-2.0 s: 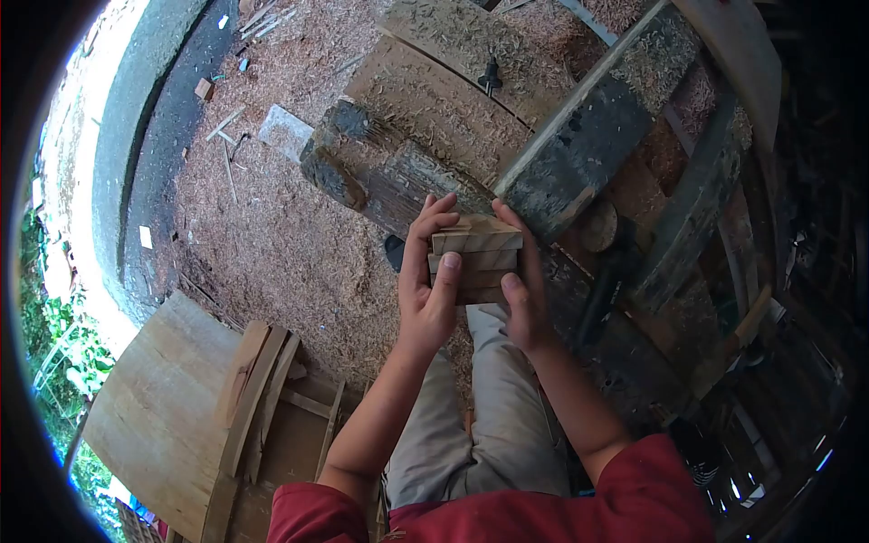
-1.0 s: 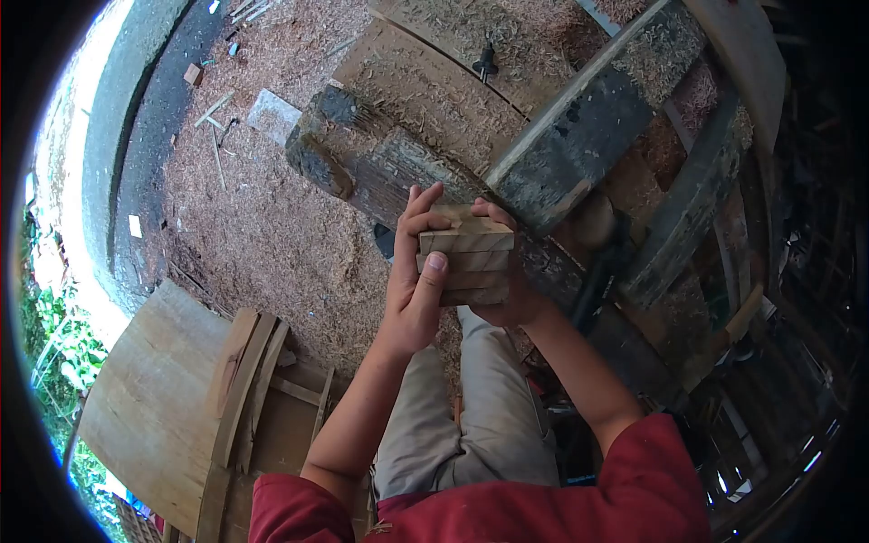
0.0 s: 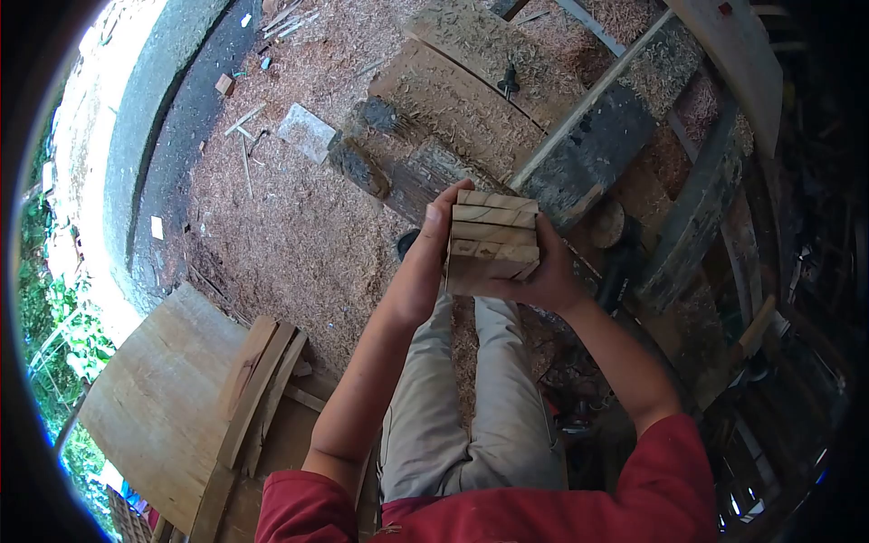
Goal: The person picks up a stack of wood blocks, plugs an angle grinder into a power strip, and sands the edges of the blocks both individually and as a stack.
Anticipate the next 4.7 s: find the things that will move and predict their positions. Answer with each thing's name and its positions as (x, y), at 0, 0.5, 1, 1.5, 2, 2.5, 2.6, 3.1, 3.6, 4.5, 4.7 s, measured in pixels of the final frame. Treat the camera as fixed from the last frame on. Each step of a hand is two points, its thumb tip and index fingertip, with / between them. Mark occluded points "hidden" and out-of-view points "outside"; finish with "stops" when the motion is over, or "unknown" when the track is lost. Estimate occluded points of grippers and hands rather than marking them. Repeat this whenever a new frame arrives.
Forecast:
stack of wood blocks: (493, 238) (460, 264) (490, 259) (624, 228) (634, 162) (644, 168) (647, 167) (640, 169) (630, 169) (624, 175) (625, 175)
left hand: (426, 196)/(472, 184) (297, 351)/(312, 252) (387, 280)/(405, 194) (525, 196)/(534, 163) (600, 94)/(622, 84) (622, 107)/(628, 89) (626, 110)/(628, 89) (625, 114)/(627, 96) (651, 134)/(625, 99) (589, 149)/(586, 124) (592, 158)/(589, 124)
right hand: (491, 283)/(508, 215) (507, 251)/(458, 243) (526, 272)/(507, 248) (613, 261)/(650, 230) (609, 192)/(654, 159) (601, 192)/(619, 153) (624, 204)/(638, 145) (676, 214)/(646, 144) (608, 193)/(648, 145) (635, 174)/(640, 147) (612, 181)/(636, 142)

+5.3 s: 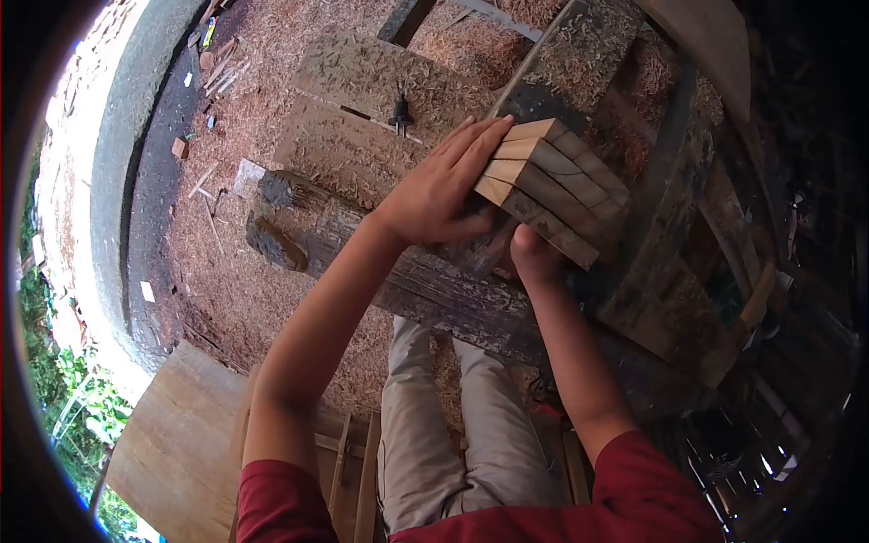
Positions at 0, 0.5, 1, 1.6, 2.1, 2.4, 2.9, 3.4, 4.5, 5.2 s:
stack of wood blocks: (554, 190) (555, 184) (560, 185) (575, 186) (532, 234) (502, 264) (529, 235) (561, 179) (555, 184) (555, 184)
left hand: (499, 220)/(505, 118) (478, 202)/(512, 118) (477, 195)/(512, 120) (474, 205)/(515, 127) (423, 343)/(437, 169) (464, 334)/(401, 178) (388, 280)/(368, 198) (485, 179)/(433, 131) (515, 196)/(492, 106) (633, 243)/(652, 156)
right hand: (496, 242)/(530, 168) (510, 228)/(528, 190) (513, 223)/(533, 183) (519, 222)/(550, 175) (577, 278)/(534, 232) (564, 287)/(492, 256) (552, 255)/(509, 236) (541, 189)/(532, 192) (590, 284)/(594, 270) (556, 320)/(586, 296)

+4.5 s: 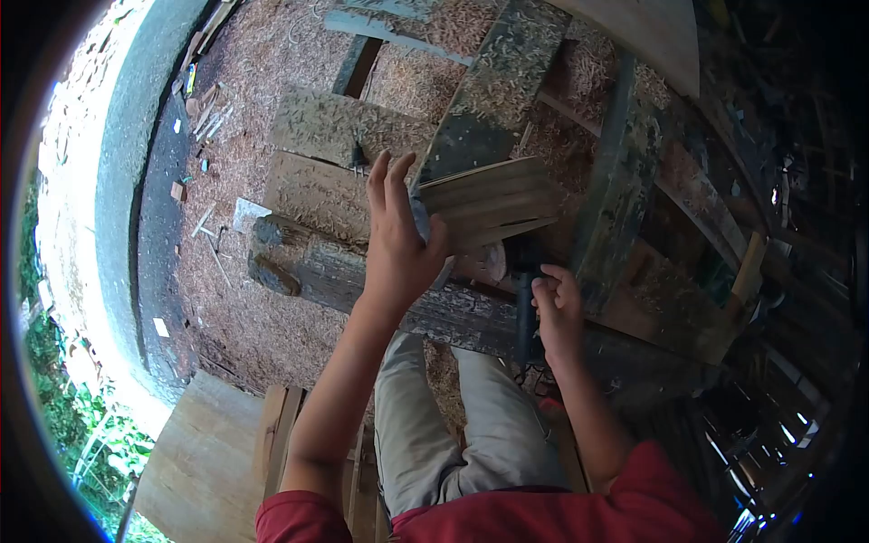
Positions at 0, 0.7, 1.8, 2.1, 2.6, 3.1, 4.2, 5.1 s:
black angle grinder with sanding disc: (525, 296) (524, 281) (611, 303) (595, 320) (598, 333) (619, 357) (650, 345) (632, 390)
left hand: (440, 220)/(407, 155) (554, 243)/(553, 165) (512, 235)/(530, 142) (506, 235)/(513, 153) (494, 234)/(509, 163) (604, 296)/(640, 242) (610, 397)/(595, 387) (538, 429)/(532, 415)
right hand: (532, 282)/(540, 268) (519, 316)/(546, 292) (592, 324)/(611, 300) (577, 340)/(598, 314) (583, 350)/(600, 331) (603, 370)/(615, 357) (639, 349)/(639, 339) (618, 394)/(613, 386)

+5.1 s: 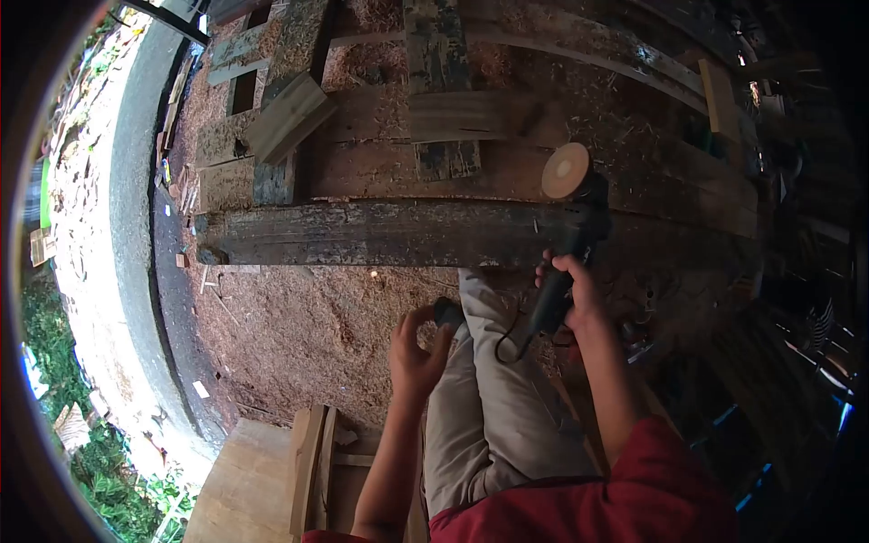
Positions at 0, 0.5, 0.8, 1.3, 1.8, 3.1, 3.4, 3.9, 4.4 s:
single flat wood block: (456, 117) (442, 143) (462, 126) (422, 184) (417, 242) (561, 156) (591, 168) (540, 150) (441, 148)
black angle grinder with sanding disc: (574, 244) (605, 221) (608, 224) (596, 226) (559, 216) (645, 216) (664, 230) (631, 211) (568, 185)
left hand: (448, 329)/(432, 310) (471, 138)/(456, 80) (472, 148)/(453, 93) (431, 213)/(395, 166) (432, 273)/(389, 228) (564, 180)/(561, 126) (592, 191)/(594, 139) (544, 175)/(535, 118) (452, 174)/(431, 117)
right hand: (555, 257)/(549, 252) (582, 236)/(590, 231) (587, 240)/(604, 232) (574, 250)/(594, 237) (540, 245)/(563, 226) (630, 234)/(650, 229) (648, 243)/(665, 243) (616, 228)/(635, 222) (551, 208)/(566, 198)

